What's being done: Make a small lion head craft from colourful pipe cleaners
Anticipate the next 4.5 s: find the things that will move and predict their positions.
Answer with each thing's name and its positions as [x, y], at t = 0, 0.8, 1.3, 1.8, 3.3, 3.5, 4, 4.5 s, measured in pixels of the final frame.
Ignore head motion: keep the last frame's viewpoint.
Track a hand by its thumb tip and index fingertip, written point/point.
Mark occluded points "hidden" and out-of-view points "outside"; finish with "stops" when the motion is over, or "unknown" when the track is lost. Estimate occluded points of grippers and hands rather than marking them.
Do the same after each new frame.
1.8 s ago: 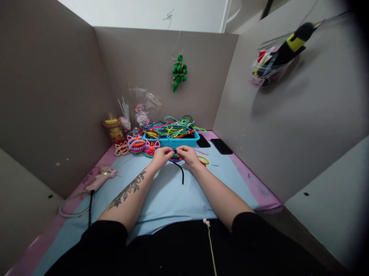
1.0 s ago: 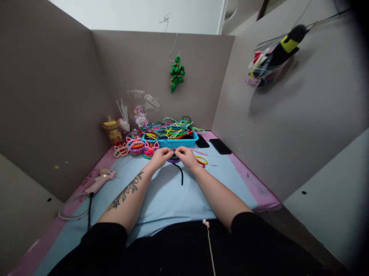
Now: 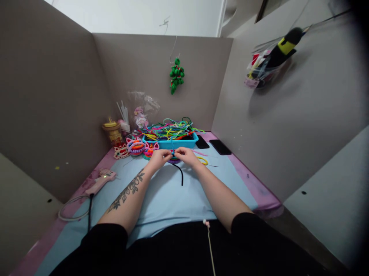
small black and blue pipe cleaner coil: [173, 153] [166, 151] [162, 147] [162, 148] [160, 150] [161, 148] [164, 145] [165, 145]
red and yellow handled scissors: [202, 162] [196, 156] [180, 157] [178, 158] [174, 159] [175, 158] stops
left hand: [180, 158]/[179, 159] [174, 153]/[174, 156] [169, 151]/[170, 152] [169, 151]/[170, 153] [166, 154]/[165, 157] [167, 151]/[167, 154] [170, 150]/[171, 152] [171, 151]/[172, 152]
right hand: [184, 155]/[184, 156] [206, 161]/[209, 161] [184, 158]/[192, 154] [181, 161]/[191, 161] [178, 165]/[187, 164] [179, 163]/[188, 161] [179, 161]/[187, 157] [178, 162]/[184, 162]

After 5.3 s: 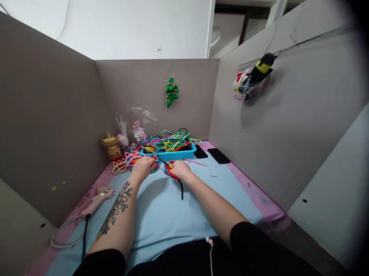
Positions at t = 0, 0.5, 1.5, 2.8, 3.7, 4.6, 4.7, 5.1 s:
small black and blue pipe cleaner coil: [157, 162] [166, 164] [171, 173] [174, 162] [173, 163] [173, 166] [173, 167] [172, 164]
red and yellow handled scissors: [170, 169] [196, 172] [203, 174] stops
left hand: [163, 165]/[164, 167] [175, 167]/[173, 170] [179, 178]/[177, 180] [180, 165]/[180, 165] [179, 168]/[181, 169] [180, 171]/[182, 171] [180, 171]/[182, 172] [178, 165]/[177, 167]
right hand: [173, 171]/[181, 174] [204, 171]/[204, 169] [180, 176]/[180, 177] [186, 164]/[184, 166] [185, 167]/[182, 168] [184, 170]/[182, 172] [183, 170]/[182, 172] [183, 167]/[181, 162]

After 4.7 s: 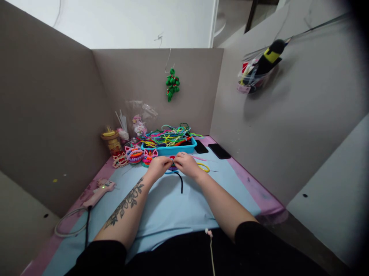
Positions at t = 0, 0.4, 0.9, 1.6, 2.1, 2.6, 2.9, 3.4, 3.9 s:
left hand: [180, 165]/[182, 166] [178, 159]/[177, 162] [181, 160]/[180, 161] [181, 160]/[180, 162] [180, 159]/[179, 161] [178, 158]/[178, 159] [179, 158]/[178, 160] [182, 161]/[181, 162] [175, 158]/[174, 162]
right hand: [183, 164]/[182, 167] [183, 161]/[181, 156] [183, 161]/[181, 159] [184, 161]/[179, 157] [185, 160]/[181, 156] [183, 161]/[178, 157] [184, 159]/[182, 158] [185, 159]/[185, 161] [186, 160]/[186, 163]

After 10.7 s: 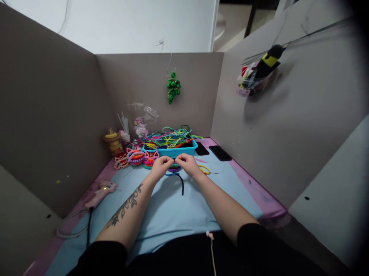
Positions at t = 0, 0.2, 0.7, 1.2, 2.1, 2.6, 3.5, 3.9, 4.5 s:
small black and blue pipe cleaner coil: [174, 159] [175, 160] [175, 160] [175, 161] [175, 160] [177, 161] [182, 161] stops
left hand: [182, 163]/[179, 167] [182, 163]/[180, 167] [182, 164]/[180, 167] [183, 165]/[180, 168] [182, 162]/[181, 165] [177, 161]/[176, 160] [171, 163]/[170, 166] [172, 170]/[175, 170] [165, 164]/[168, 165]

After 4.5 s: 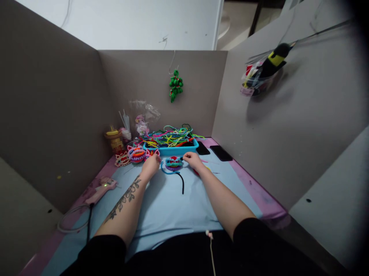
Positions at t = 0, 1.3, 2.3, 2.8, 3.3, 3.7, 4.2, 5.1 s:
small black and blue pipe cleaner coil: [182, 158] [186, 153] [192, 167] [190, 169] [190, 170] [190, 169] [189, 166] [189, 165]
pink hot glue gun: [103, 189] hidden [169, 179] [170, 181] stops
right hand: [193, 160]/[193, 162] [195, 156]/[196, 158] [200, 168]/[198, 171] [196, 171]/[197, 172] [195, 171]/[196, 173] [195, 172]/[196, 173] [196, 170]/[196, 171] [197, 168]/[197, 170]

